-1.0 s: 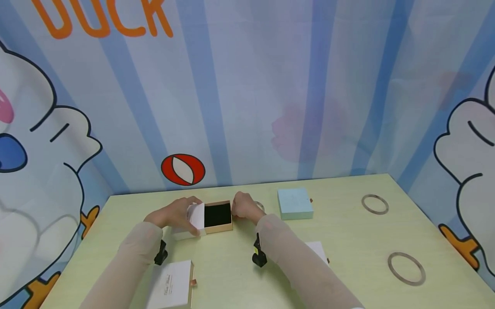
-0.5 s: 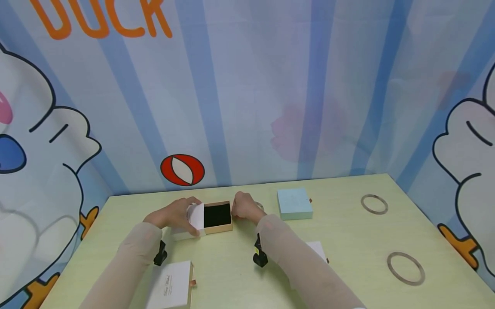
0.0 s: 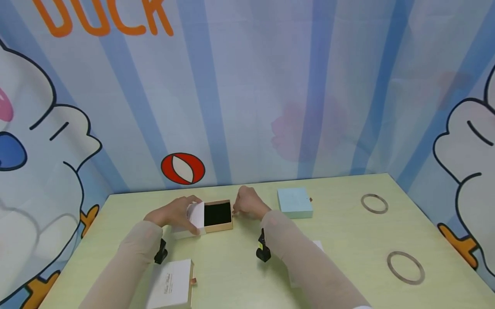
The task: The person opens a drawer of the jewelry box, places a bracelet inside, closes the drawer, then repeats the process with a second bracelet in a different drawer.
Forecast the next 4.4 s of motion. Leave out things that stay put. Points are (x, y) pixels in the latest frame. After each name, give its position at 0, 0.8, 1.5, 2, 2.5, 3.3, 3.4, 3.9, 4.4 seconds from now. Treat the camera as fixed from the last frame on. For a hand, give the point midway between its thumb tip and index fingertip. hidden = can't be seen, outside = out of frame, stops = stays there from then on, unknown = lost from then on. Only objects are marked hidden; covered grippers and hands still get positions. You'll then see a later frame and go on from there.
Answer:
silver bangle bracelet: (256, 208) (251, 212) (252, 210) (252, 210) (252, 210) (252, 207) (252, 206) (248, 203) (242, 202)

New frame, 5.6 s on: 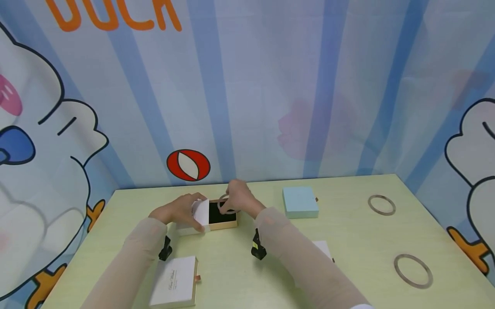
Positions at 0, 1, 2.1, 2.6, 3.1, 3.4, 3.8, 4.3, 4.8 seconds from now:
silver bangle bracelet: (228, 203) (222, 210) stops
right hand: (225, 203) (221, 209) (217, 210) (216, 209) (216, 209) (216, 210) (220, 205) (230, 196) (238, 196)

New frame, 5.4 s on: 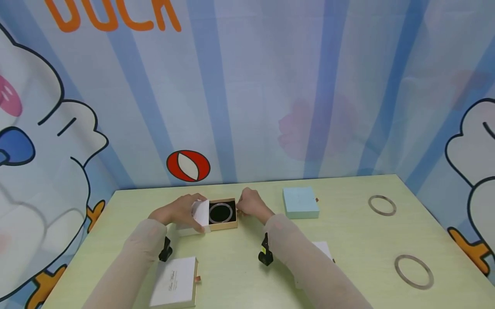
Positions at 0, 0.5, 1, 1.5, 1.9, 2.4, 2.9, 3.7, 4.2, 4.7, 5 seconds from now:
right hand: (239, 204) (239, 207) (241, 208) (240, 208) (238, 208) (236, 208) (234, 208) (232, 207) (230, 208) stops

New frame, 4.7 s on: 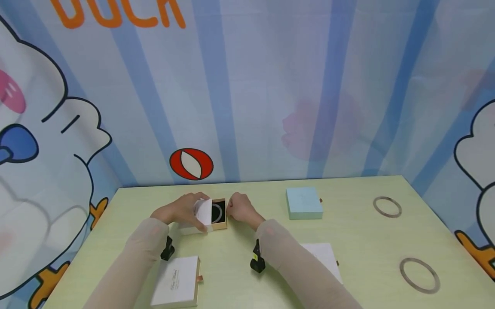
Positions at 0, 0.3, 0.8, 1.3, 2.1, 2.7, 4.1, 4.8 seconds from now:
right hand: (232, 209) (231, 209) (227, 209) (226, 209) (223, 210) (219, 210) (217, 212) (229, 206)

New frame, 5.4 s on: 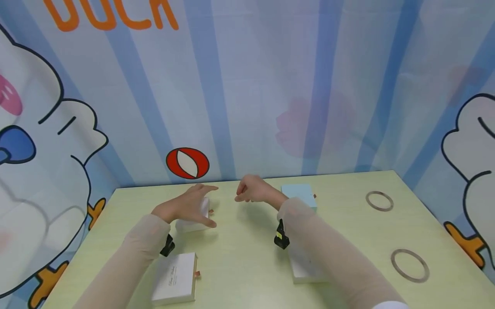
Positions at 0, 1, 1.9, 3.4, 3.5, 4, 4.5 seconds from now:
left hand: (220, 202) (265, 215) (303, 235) (316, 252) stops
right hand: (236, 196) (279, 199) (322, 228) (324, 251) stops

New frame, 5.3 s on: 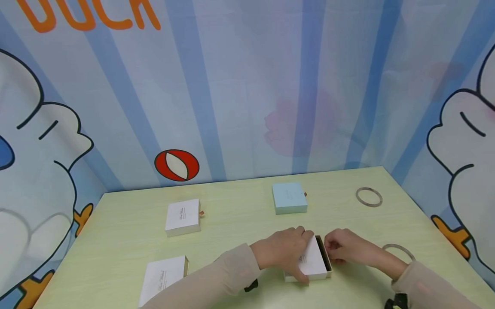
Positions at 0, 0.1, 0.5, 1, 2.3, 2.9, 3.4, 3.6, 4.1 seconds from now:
larger tan jewelry box drawer with black lining: (323, 255) (324, 255) (326, 255) (327, 255) (331, 255) (333, 255) stops
right hand: (321, 247) (321, 247) (326, 247) (328, 247) (335, 246) (337, 247) stops

